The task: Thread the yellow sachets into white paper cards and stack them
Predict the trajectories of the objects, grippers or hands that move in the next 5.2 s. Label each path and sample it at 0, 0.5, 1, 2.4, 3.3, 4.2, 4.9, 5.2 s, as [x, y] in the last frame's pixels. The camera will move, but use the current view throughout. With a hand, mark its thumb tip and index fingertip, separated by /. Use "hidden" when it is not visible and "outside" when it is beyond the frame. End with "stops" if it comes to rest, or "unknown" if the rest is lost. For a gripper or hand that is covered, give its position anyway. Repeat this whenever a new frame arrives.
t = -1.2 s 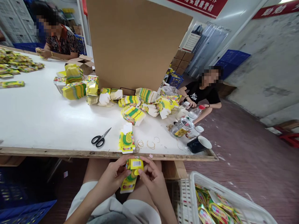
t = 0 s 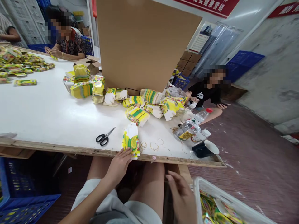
yellow and green paper carton: [132, 142] [135, 160] [134, 164] [136, 182] [212, 211] hidden hidden hidden
yellow and green paper carton: hidden [129, 138] [129, 138] [129, 138] [130, 139] [129, 165] [135, 164] [136, 180]
left hand: [130, 159]/[137, 155] [130, 158]/[131, 147] [132, 160]/[137, 157] [138, 175]/[142, 160] [128, 153]/[134, 144] [125, 165]/[137, 157] [133, 164]/[128, 148] [136, 174]/[136, 161]
right hand: [170, 177]/[170, 174] [142, 167]/[143, 163] [139, 171]/[137, 173] [140, 173]/[143, 161] [199, 189]/[205, 185] [136, 172]/[136, 168] [138, 171]/[139, 167] [145, 170]/[145, 161]

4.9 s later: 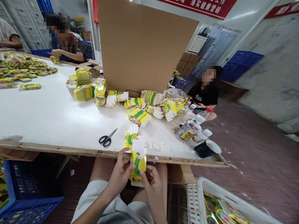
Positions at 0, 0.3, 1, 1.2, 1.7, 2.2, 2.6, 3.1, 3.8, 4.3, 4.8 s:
yellow and green paper carton: [138, 164] [141, 178] [141, 177] [139, 179] [141, 179] [226, 208] hidden hidden hidden hidden hidden
yellow and green paper carton: [131, 138] [131, 138] [131, 138] [131, 138] [131, 138] [133, 138] [136, 151] [135, 156] [134, 166] [137, 179] [141, 173]
left hand: [136, 164]/[131, 149] [140, 173]/[139, 160] [140, 174]/[144, 164] [140, 175]/[146, 162] [140, 174]/[142, 158] [136, 157]/[139, 142] [135, 172]/[143, 162] [129, 160]/[130, 154] [132, 169]/[137, 158] [138, 173]/[143, 176] [142, 175]/[140, 165]
right hand: [141, 171]/[142, 168] [149, 169]/[148, 161] [151, 168]/[149, 159] [145, 170]/[146, 161] [144, 170]/[146, 160] [206, 191]/[215, 187] [144, 161]/[145, 161] [143, 170]/[142, 173] [142, 175]/[141, 177] [142, 174]/[140, 167] [145, 169]/[144, 170]

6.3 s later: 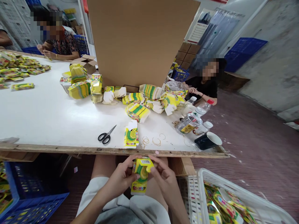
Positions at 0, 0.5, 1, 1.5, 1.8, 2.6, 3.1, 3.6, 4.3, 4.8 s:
yellow and green paper carton: [141, 175] [141, 176] [143, 181] [229, 201] hidden hidden hidden hidden hidden hidden
yellow and green paper carton: [131, 135] [131, 135] [131, 135] [132, 136] [138, 146] [139, 167] [139, 163] [141, 179] [139, 177] [141, 180]
left hand: [142, 176]/[144, 158] [143, 177]/[143, 155] [145, 181]/[145, 162] [134, 151]/[137, 140] [133, 162]/[140, 159] [139, 167]/[144, 158] [137, 162]/[132, 149] [141, 176]/[140, 159] [141, 171]/[144, 156] [143, 176]/[144, 161]
right hand: [150, 166]/[149, 156] [143, 168]/[145, 157] [149, 166]/[148, 162] [214, 183]/[216, 179] [152, 160]/[150, 159] [143, 168]/[143, 164] [142, 168]/[143, 167] [148, 165]/[145, 168] [143, 167]/[144, 158] [147, 165]/[146, 163]

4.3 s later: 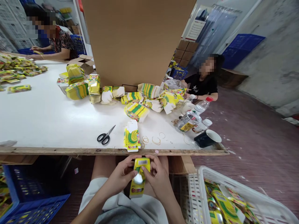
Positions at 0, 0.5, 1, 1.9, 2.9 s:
yellow and green paper carton: [139, 177] [141, 181] [197, 197] hidden hidden
yellow and green paper carton: [133, 137] [133, 137] [133, 138] [142, 167] [155, 179]
left hand: [141, 171]/[144, 156] [143, 176]/[144, 160] [133, 154]/[139, 146] [140, 163]/[144, 159] [148, 173]/[151, 164]
right hand: [143, 166]/[144, 157] [146, 164]/[146, 162] [182, 176]/[183, 175] [144, 171]/[143, 168] [156, 170]/[154, 161]

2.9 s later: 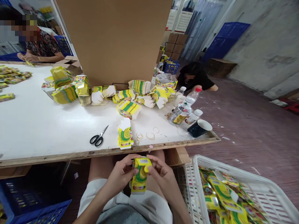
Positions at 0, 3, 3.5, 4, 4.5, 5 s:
yellow and green paper carton: [141, 174] hidden [186, 171] hidden hidden hidden
yellow and green paper carton: [125, 134] hidden hidden [130, 132] [131, 147] [125, 162]

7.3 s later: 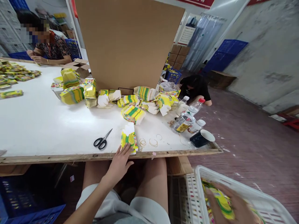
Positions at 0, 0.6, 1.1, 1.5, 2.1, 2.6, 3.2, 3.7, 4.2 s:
yellow and green paper carton: [129, 139] [137, 170] [136, 173] [139, 169] [139, 189] [138, 184] [137, 180] [221, 201] hidden
yellow and green paper carton: hidden [130, 140] [130, 140] [130, 140] [130, 140] [130, 140] [130, 140] [130, 140] [144, 164]
left hand: [132, 157]/[135, 146] [133, 168]/[138, 156] [136, 175]/[142, 162] [138, 168]/[137, 159] [141, 188]/[138, 171] [138, 177]/[138, 166] [137, 176]/[138, 164] [134, 159]/[138, 146] [138, 177]/[138, 158]
right hand: [201, 187]/[204, 182] [144, 173]/[145, 169] [139, 177]/[140, 170] [140, 176]/[141, 177] [148, 175]/[146, 173] [152, 169]/[150, 163] [140, 173]/[143, 163] [207, 190]/[212, 182] [148, 171]/[149, 168]

